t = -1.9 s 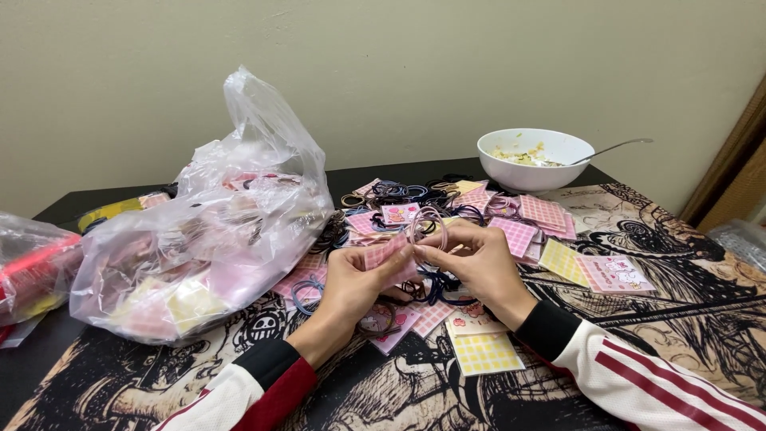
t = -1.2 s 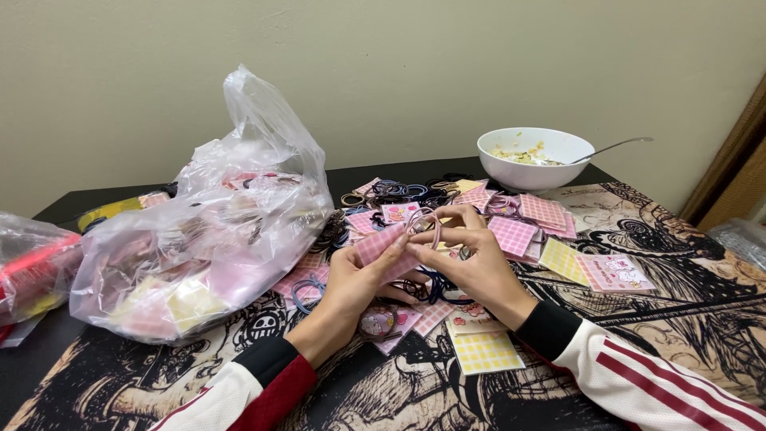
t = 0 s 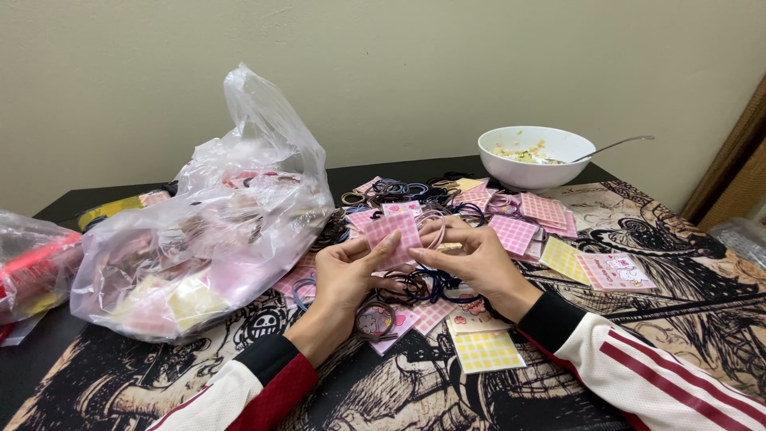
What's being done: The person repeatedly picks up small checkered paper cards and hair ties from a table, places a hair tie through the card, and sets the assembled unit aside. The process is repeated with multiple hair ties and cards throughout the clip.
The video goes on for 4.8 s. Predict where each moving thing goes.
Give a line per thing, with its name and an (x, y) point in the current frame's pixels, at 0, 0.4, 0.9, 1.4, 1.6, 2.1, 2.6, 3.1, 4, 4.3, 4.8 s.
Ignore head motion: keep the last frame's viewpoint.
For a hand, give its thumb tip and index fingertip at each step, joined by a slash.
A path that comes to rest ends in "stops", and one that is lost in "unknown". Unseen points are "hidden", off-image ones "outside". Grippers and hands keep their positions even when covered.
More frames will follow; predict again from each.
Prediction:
pink checkered card pouch: (394, 238) (403, 239) (397, 237) (411, 239) (417, 235) (420, 236) (421, 239) (413, 239) (418, 245) (421, 246) (425, 247)
left hand: (399, 233)/(398, 236) (412, 238)/(411, 242) (403, 235)/(403, 241) (415, 241)/(416, 245) (408, 234)/(409, 239) (409, 239)/(409, 240) (410, 235)/(412, 239) (405, 231)/(403, 234) (404, 230)/(405, 234) stops
right hand: (414, 257)/(412, 242) (408, 273)/(406, 254) (416, 254)/(414, 244) (412, 262)/(409, 252) (411, 251)/(415, 257) (412, 267)/(408, 249) (411, 264)/(411, 257) (417, 254)/(412, 234) (419, 252)/(411, 244) (415, 261)/(416, 271) (414, 265)/(420, 277)

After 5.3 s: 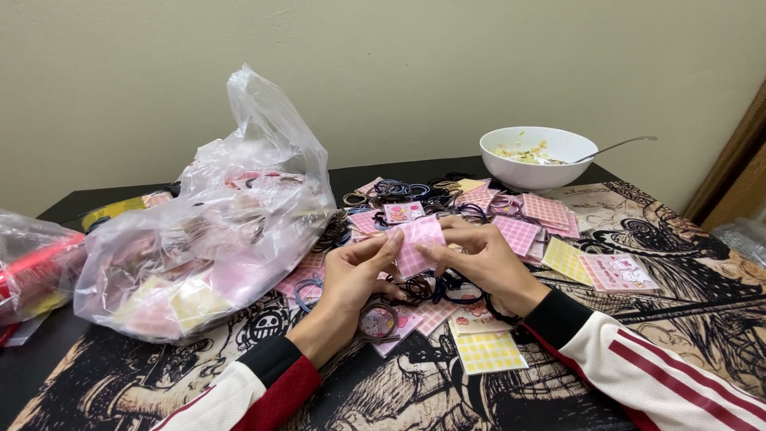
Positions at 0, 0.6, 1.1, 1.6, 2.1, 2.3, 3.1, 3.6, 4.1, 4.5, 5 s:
pink checkered card pouch: (418, 244) (411, 236) (420, 262) (420, 257) (422, 257) (424, 255) (423, 246) stops
left hand: (404, 233)/(402, 236) (408, 242)/(400, 236) (425, 242)/(415, 227) (409, 235)/(403, 225) (408, 248)/(413, 226) (415, 256)/(420, 228) (399, 225)/(394, 232) (403, 231)/(394, 226) stops
right hand: (420, 251)/(423, 265) (431, 237)/(429, 206) (431, 231)/(429, 220) (439, 208)/(430, 226) (439, 206)/(427, 227) (436, 224)/(430, 226) (436, 223)/(430, 216) stops

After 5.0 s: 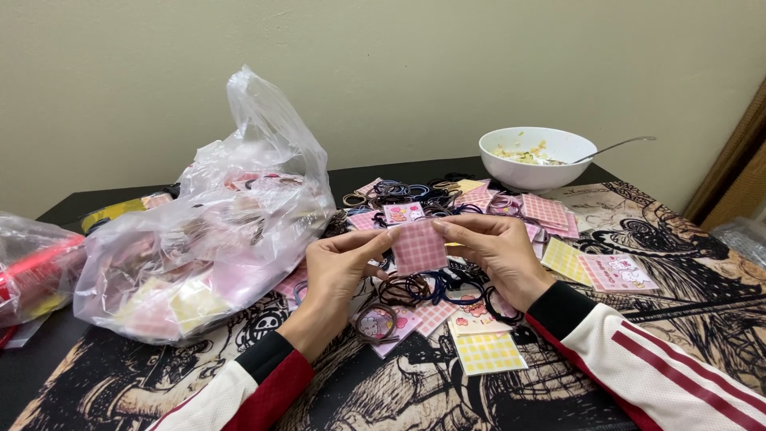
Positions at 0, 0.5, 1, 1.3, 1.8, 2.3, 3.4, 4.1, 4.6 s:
pink checkered card pouch: (420, 247) (420, 248) (422, 248) (423, 247) (423, 249) (414, 246) (406, 238) (418, 252) (421, 210)
left hand: (402, 232)/(390, 229) (402, 232)/(388, 229) (401, 234)/(388, 230) (401, 234)/(388, 230) (400, 238)/(388, 232) (398, 223)/(380, 209) (412, 222)/(414, 214) (403, 233)/(402, 226) (371, 221)/(388, 232)
right hand: (435, 226)/(433, 217) (434, 226)/(432, 217) (436, 224)/(435, 217) (436, 222)/(435, 216) (437, 224)/(444, 202) (426, 236)/(427, 226) (420, 248)/(418, 234) (435, 231)/(427, 227) (438, 211)/(432, 192)

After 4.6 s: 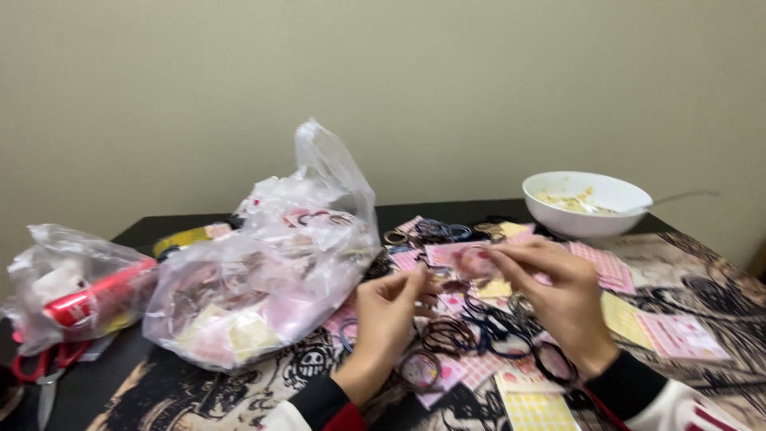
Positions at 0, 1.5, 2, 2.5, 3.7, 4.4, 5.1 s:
pink checkered card pouch: (476, 262) (343, 223) stops
peach-pink checkered card pouch: (479, 366) (479, 366) (479, 366) (458, 351) (462, 284) (451, 293) (447, 293)
left hand: (424, 268)/(439, 279) (463, 326)/(451, 329) (448, 322)/(453, 321) (449, 322)/(457, 320) (471, 286)/(473, 296) (458, 282)/(453, 281) (454, 279)/(451, 287)
right hand: (494, 264)/(487, 245) (486, 336)/(488, 332) (494, 389)/(471, 359) (470, 346)/(464, 345) (487, 257)/(482, 248) (469, 286)/(465, 265) (469, 285)/(467, 267)

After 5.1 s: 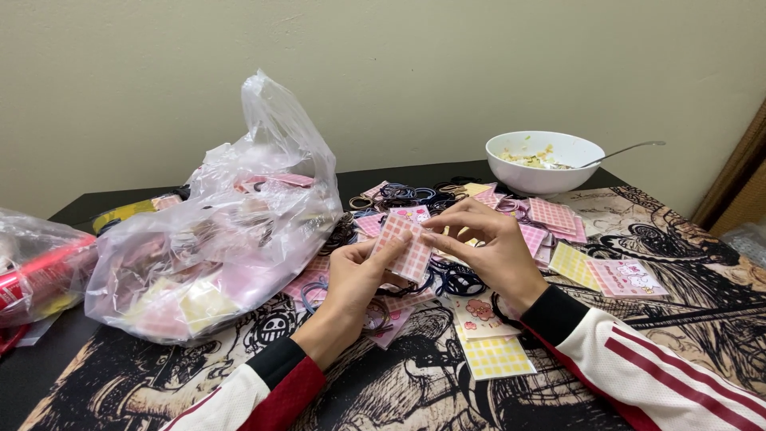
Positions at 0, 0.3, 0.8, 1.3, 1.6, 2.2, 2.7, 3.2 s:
left hand: (412, 235)/(410, 243) (412, 235)/(407, 240) (409, 238)/(399, 226) (409, 248)/(387, 218) (410, 252)/(390, 217) (417, 258)/(392, 216) (411, 254)/(392, 217) (407, 254)/(396, 226)
right hand: (425, 239)/(424, 221) (424, 244)/(422, 229) (418, 263)/(412, 237) (418, 257)/(411, 237) (418, 258)/(409, 238) (418, 257)/(410, 238) (420, 262)/(410, 237) (425, 256)/(420, 242)

